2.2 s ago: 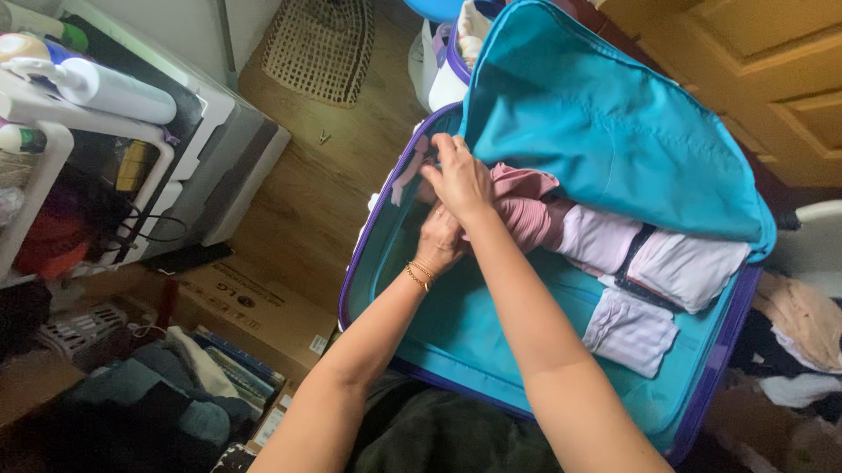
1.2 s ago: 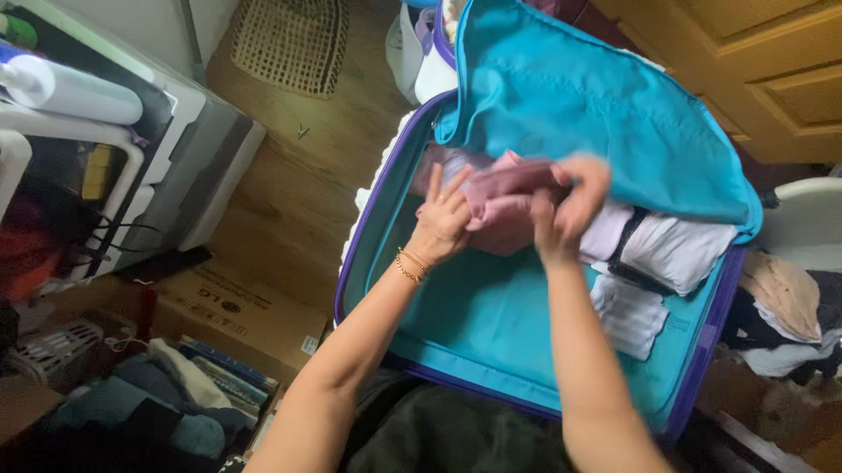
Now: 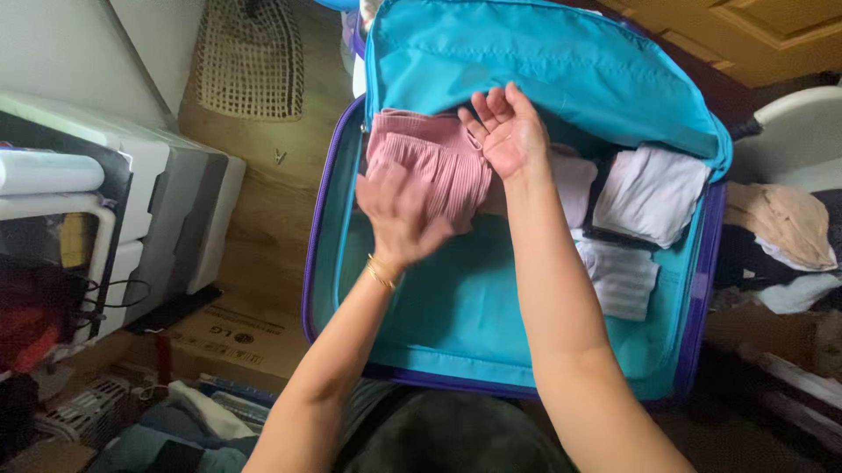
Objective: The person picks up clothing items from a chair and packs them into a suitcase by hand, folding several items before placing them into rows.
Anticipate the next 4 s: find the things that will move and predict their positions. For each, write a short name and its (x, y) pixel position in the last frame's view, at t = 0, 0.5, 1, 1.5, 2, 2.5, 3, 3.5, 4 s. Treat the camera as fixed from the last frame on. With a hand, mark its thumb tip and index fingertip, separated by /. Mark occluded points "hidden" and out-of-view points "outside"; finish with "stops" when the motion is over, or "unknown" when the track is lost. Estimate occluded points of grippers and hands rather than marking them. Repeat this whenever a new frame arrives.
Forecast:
pink ribbed top: (432, 168) (428, 160) (443, 166) (480, 176) (452, 152) stops
teal suitcase divider flap: (546, 76) (555, 79) (607, 87) stops
black buttoned garment: (750, 260) (750, 260) (750, 260) (750, 260) (750, 260) (753, 262) outside (565, 298) (457, 249)
peach smocked camisole: (779, 223) (779, 223) (779, 223) (779, 223) (754, 198) (768, 209) outside (697, 240) (550, 245)
small white garment: hidden hidden hidden hidden hidden (785, 245) (691, 226) (581, 203) hidden
left hand: (439, 211)/(409, 176) (479, 185)/(455, 131) (449, 167)/(449, 130) (488, 182)/(485, 149) (562, 243)/(570, 204) (660, 281)/(685, 245) (818, 227)/(785, 173) (506, 218)/(512, 197) (422, 227)/(409, 226)
right hand: (513, 88)/(504, 101) (501, 135)/(492, 152) (459, 176)/(471, 147) (627, 205)/(632, 181) (743, 233)/(810, 196) (785, 251)/(827, 240) outside (588, 280)/(593, 253) (589, 268)/(585, 256)

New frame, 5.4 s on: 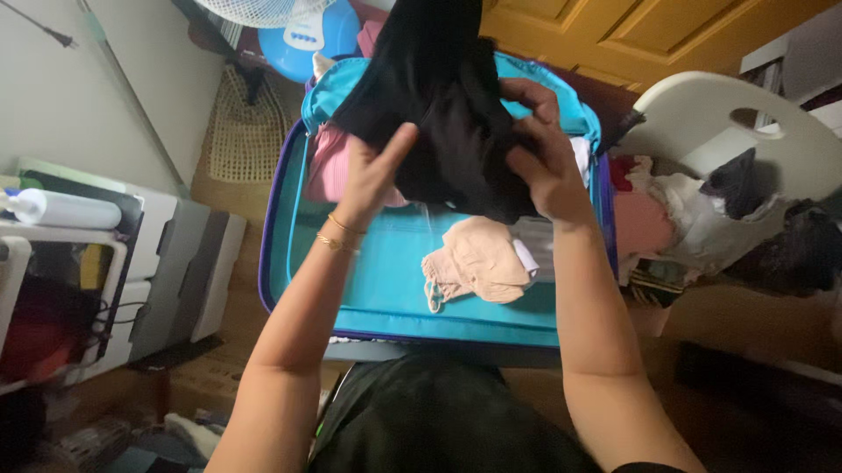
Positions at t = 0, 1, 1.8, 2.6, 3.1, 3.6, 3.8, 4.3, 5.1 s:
black buttoned garment: (441, 112) (457, 169) (421, 164) (354, 260) (346, 242) (349, 256) (346, 255) (338, 250) (338, 250)
peach smocked camisole: (479, 260) (479, 260) (479, 260) (479, 260) (479, 260) (479, 260) (479, 260) (487, 263) (446, 240)
left hand: (413, 136)/(397, 100) (389, 207)/(433, 178) (410, 198)/(424, 156) (347, 269)/(336, 266) (340, 248)/(324, 227) (383, 245)/(362, 205) (394, 274)/(371, 220) (449, 264)/(434, 245) (424, 205)/(430, 200)
right hand: (504, 155)/(502, 125) (521, 141)/(528, 134) (470, 200)/(467, 141) (390, 268)/(403, 245) (377, 263)/(402, 232) (378, 271)/(401, 233) (422, 269)/(425, 246) (473, 234)/(466, 215) (477, 242)/(474, 222)

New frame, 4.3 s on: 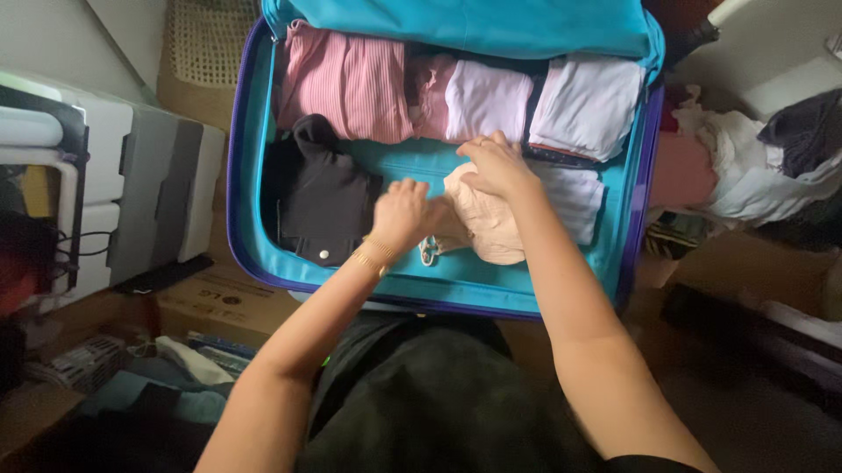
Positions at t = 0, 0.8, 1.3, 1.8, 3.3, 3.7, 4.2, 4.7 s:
peach smocked camisole: (480, 213) (433, 189) (420, 144) (444, 177) (493, 124) (450, 190) (439, 163) (476, 178)
left hand: (437, 211)/(422, 187) (411, 143)/(418, 137) (396, 132)/(409, 99) (370, 105)/(387, 104) (419, 172)/(430, 169) (392, 137)/(414, 131) (397, 146)/(429, 127) (402, 166)/(425, 159)
right hand: (467, 177)/(461, 153) (471, 191)/(469, 167) (487, 128)/(480, 90) (519, 138)/(507, 106) (521, 112)/(525, 81) (492, 257)/(462, 218) (478, 234)/(459, 207) (503, 198)/(508, 159)

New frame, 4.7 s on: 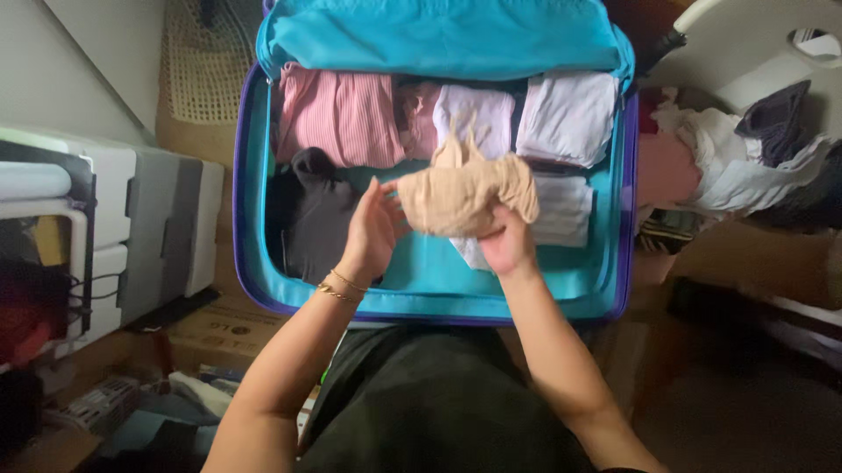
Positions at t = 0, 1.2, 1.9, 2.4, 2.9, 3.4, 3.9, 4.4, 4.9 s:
peach smocked camisole: (466, 192) (436, 92) (448, 113) stops
small white garment: (470, 251) (470, 251) (480, 226) (459, 246) (463, 195) (480, 213) (486, 194) (444, 227) (403, 246)
left hand: (395, 187)/(417, 178) (431, 114)/(429, 86) (450, 190)/(431, 185) (475, 211)/(463, 204) (400, 191)/(421, 181) (433, 223)/(465, 249) (422, 181)/(471, 207) (426, 195)/(435, 193) (425, 166)/(399, 141)
right hand: (496, 209)/(497, 171) (424, 130)/(435, 92) (483, 215)/(490, 198) (475, 222)/(479, 192) (519, 207)/(521, 210) (487, 220)/(499, 211) (521, 171)/(513, 162) (496, 214)/(517, 151) (499, 187)/(506, 152)

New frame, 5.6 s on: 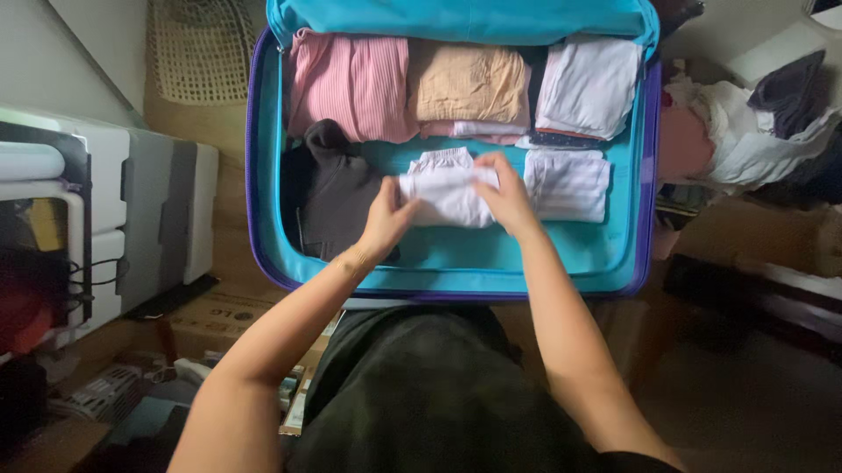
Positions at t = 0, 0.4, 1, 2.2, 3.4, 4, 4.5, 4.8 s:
teal suitcase divider flap: (460, 17) (460, 17) (460, 17) outside outside stops
small white garment: (447, 191) (439, 181) (457, 174) (588, 69) (611, 63) stops
light pink top: hidden hidden hidden hidden hidden hidden (793, 121) (701, 102)
dark gray garment: (791, 95) (791, 95) (791, 95) (791, 95) (791, 95) (752, 90) outside outside
pale gray and white clothes bundle: (763, 150) (763, 150) (763, 150) (763, 150) (765, 143) (762, 136) outside outside
left hand: (421, 205)/(412, 190) (435, 182)/(394, 159) (442, 170)/(422, 160) (566, 14)/(566, 13) (505, 152)/(509, 118) (522, 160)/(526, 119) (552, 149)/(553, 107) (646, 159)/(642, 67)
right hand: (476, 188)/(479, 167) (448, 187)/(484, 145) (477, 167)/(492, 141) (568, 93)/(582, 68) (732, 105)/(833, 86) (719, 127)/(754, 106) outside (755, 115)/(781, 67)

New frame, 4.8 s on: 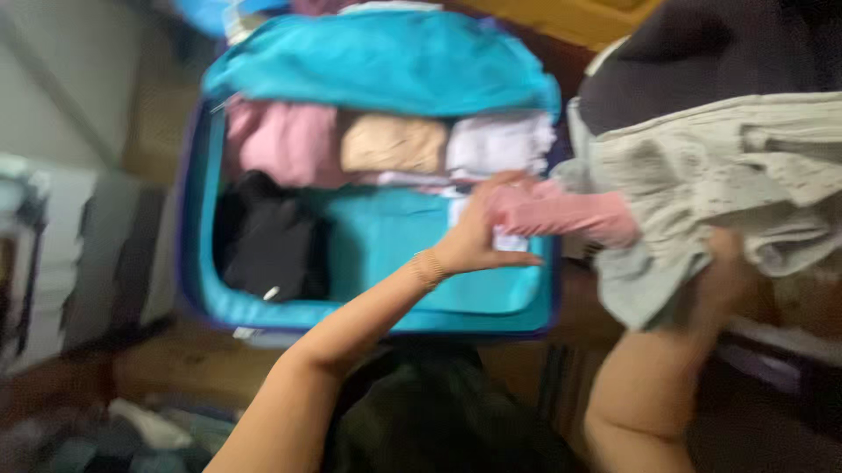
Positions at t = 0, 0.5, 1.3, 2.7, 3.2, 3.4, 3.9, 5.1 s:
light pink top: (559, 214) (235, 244) (341, 240) (369, 272) (380, 257) (388, 262) (496, 260) (494, 286)
dark gray garment: (710, 59) (384, 234) (364, 252) (364, 252) (364, 252) (364, 252) (364, 252) (392, 247)
pale gray and white clothes bundle: (710, 191) (401, 258) (401, 324) stops
left hand: (519, 262)/(504, 185) (299, 268)/(312, 287) (305, 222)/(317, 216) (369, 316)/(371, 310) (369, 250)/(349, 243) (375, 253)/(359, 248) (476, 255)/(466, 237) (344, 255)/(341, 235)
right hand: (605, 227)/(623, 186) (394, 286)/(397, 256) (422, 267)/(413, 241) (412, 305)/(402, 281) (406, 251)/(427, 242) (413, 253)/(429, 240) (501, 265)/(523, 239) (407, 260)/(410, 228)

